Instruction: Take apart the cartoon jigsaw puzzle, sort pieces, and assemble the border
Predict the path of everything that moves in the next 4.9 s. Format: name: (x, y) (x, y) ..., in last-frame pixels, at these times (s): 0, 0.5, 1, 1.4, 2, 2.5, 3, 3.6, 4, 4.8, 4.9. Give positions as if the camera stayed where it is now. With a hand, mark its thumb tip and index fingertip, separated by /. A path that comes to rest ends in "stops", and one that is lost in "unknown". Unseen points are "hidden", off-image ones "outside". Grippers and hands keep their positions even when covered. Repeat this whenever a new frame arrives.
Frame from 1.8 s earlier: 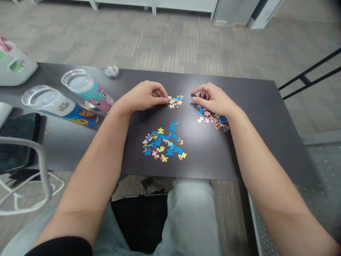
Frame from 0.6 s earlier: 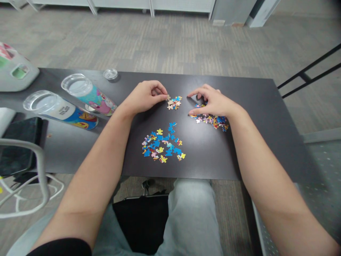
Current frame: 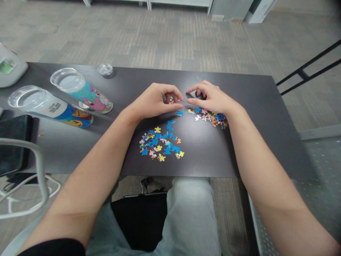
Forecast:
yellow and blue puzzle piece: hidden hidden hidden hidden (170, 115) (171, 115) (172, 117) (165, 122) (165, 122) hidden hidden
small cardboard-backed puzzle piece: hidden hidden hidden hidden hidden hidden hidden (168, 101) (168, 113) hidden hidden
left hand: (188, 111)/(179, 105) (179, 117)/(177, 99) (171, 102)/(167, 99) (171, 96)/(169, 95) (177, 113)/(171, 101) (173, 119)/(169, 115) (175, 115)/(170, 110) (170, 106)/(165, 102) (171, 116)/(167, 110) (169, 106)/(167, 100) (170, 106)/(167, 100)

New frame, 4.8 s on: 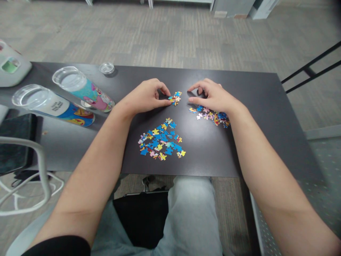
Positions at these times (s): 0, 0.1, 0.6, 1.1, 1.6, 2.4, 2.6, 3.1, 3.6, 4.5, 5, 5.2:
red and white puzzle piece: hidden hidden hidden hidden (175, 102) (179, 123) stops
light blue puzzle piece: hidden hidden hidden hidden hidden hidden hidden (178, 94) (179, 93) (179, 94) (182, 101) (181, 101)
left hand: (171, 104)/(168, 98) (172, 105)/(169, 99) (172, 95)/(169, 91) (175, 105)/(172, 100) (175, 106)/(172, 102) (175, 96)/(170, 96) (176, 106)/(172, 98) (175, 106)/(174, 105) (183, 103)/(178, 100) (177, 99)/(179, 94) (180, 102)/(180, 97) (176, 97)/(178, 90)
right hand: (187, 102)/(188, 94) (187, 101)/(188, 94) (184, 102)/(186, 95) (184, 102)/(188, 96) (183, 100)/(187, 96) (185, 99)/(187, 96) (185, 99)/(187, 96) (185, 99)/(187, 95) (185, 99)/(185, 96) (184, 102)/(179, 95) stops

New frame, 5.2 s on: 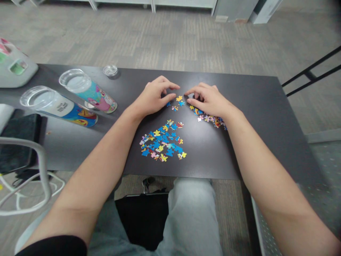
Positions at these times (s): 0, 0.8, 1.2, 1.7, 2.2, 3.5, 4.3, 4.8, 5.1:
pile of pink and blue puzzle pieces: (210, 118) (210, 118) (210, 118) (210, 118) (210, 118) (213, 109) (213, 106) (215, 105) (212, 96)
pink and blue puzzle piece: (175, 108) (175, 108) (177, 108) (185, 111) hidden hidden hidden hidden hidden
yellow puzzle piece: (180, 99) (177, 97) (172, 95) (172, 96) hidden (170, 112) stops
blue puzzle piece: (169, 105) (169, 105) (169, 105) (169, 105) (167, 112) (166, 117) stops
left hand: (177, 99)/(179, 93) (173, 98)/(175, 97) (170, 95)/(169, 94) (181, 97)/(174, 95) (170, 111)/(171, 111) (173, 99)/(174, 98) (184, 99)/(183, 92) (182, 95)/(181, 86) (182, 93)/(180, 86)
right hand: (184, 102)/(182, 99) (187, 102)/(179, 103) (186, 113)/(176, 117) (189, 113)/(183, 116) (196, 93)/(194, 95) (200, 94)/(199, 88) (183, 116)/(186, 96) (197, 98)/(199, 87) (212, 94)/(214, 83)

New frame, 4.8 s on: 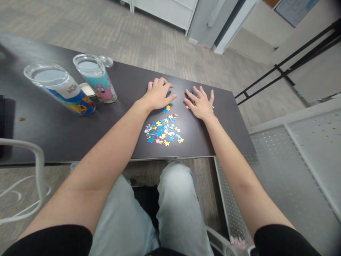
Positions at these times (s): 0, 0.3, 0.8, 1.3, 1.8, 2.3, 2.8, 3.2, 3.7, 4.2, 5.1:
pile of blue and yellow puzzle pieces: (164, 131) (164, 131) (164, 131) (164, 131) (166, 129) (168, 128) (163, 124) (164, 121) (167, 122) (165, 123) (168, 121)
pile of pink and blue puzzle pieces: (200, 105) (198, 99) (197, 99) (198, 92) (204, 97) (203, 100) stops
left hand: (174, 96)/(172, 89) (174, 94)/(172, 89) (171, 87)/(169, 82) (151, 92)/(150, 94) (160, 129)/(154, 113) (162, 133)/(157, 114) (159, 126)/(150, 108) (163, 128)/(151, 109) (166, 130)/(153, 110) (167, 129)/(152, 110) (164, 130)/(164, 115)
right hand: (185, 100)/(185, 92) (196, 98)/(197, 91) (185, 106)/(197, 90) (187, 88)/(190, 81) (192, 103)/(196, 90) (173, 139)/(175, 116) (158, 130)/(166, 110) (161, 127)/(168, 107) (162, 121)/(172, 105) (162, 122)/(168, 112) (176, 119)/(172, 109)

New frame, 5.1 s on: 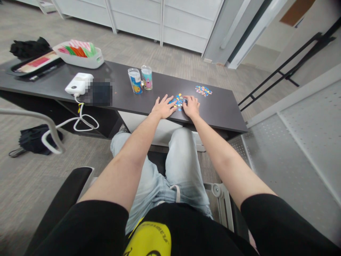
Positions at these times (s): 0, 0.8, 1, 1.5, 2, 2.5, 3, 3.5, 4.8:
left hand: (176, 108)/(177, 101) (175, 108)/(170, 96) (178, 109)/(166, 93) (178, 109)/(170, 98) (178, 109)/(167, 96) (178, 110)/(172, 98) (179, 110)/(171, 97) (179, 110)/(172, 99) (176, 108)/(168, 93)
right hand: (184, 103)/(182, 98) (187, 101)/(184, 98) (184, 101)/(183, 98) (177, 102)/(182, 94) (175, 103)/(180, 95) (176, 103)/(176, 98) (184, 97)/(181, 99) stops

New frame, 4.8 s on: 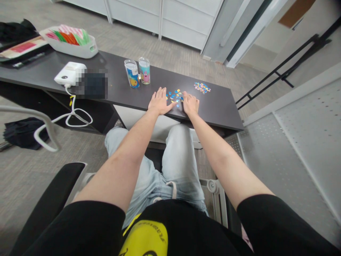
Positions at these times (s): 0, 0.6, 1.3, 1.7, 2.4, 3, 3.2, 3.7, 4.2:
left hand: (174, 104)/(166, 89) (162, 93)/(163, 88) (156, 97)/(162, 92) (155, 97)/(160, 94) (156, 100)/(160, 95) (170, 105)/(164, 94) (173, 107)/(164, 94) (172, 109)/(165, 95) (173, 111)/(168, 95)
right hand: (185, 93)/(182, 95) (179, 96)/(178, 95) (180, 97)/(184, 94) (179, 97)/(184, 94) (179, 97)/(186, 94) (189, 94)/(189, 90) (193, 90)/(192, 88) (185, 101)/(186, 99) (188, 94)/(190, 97)

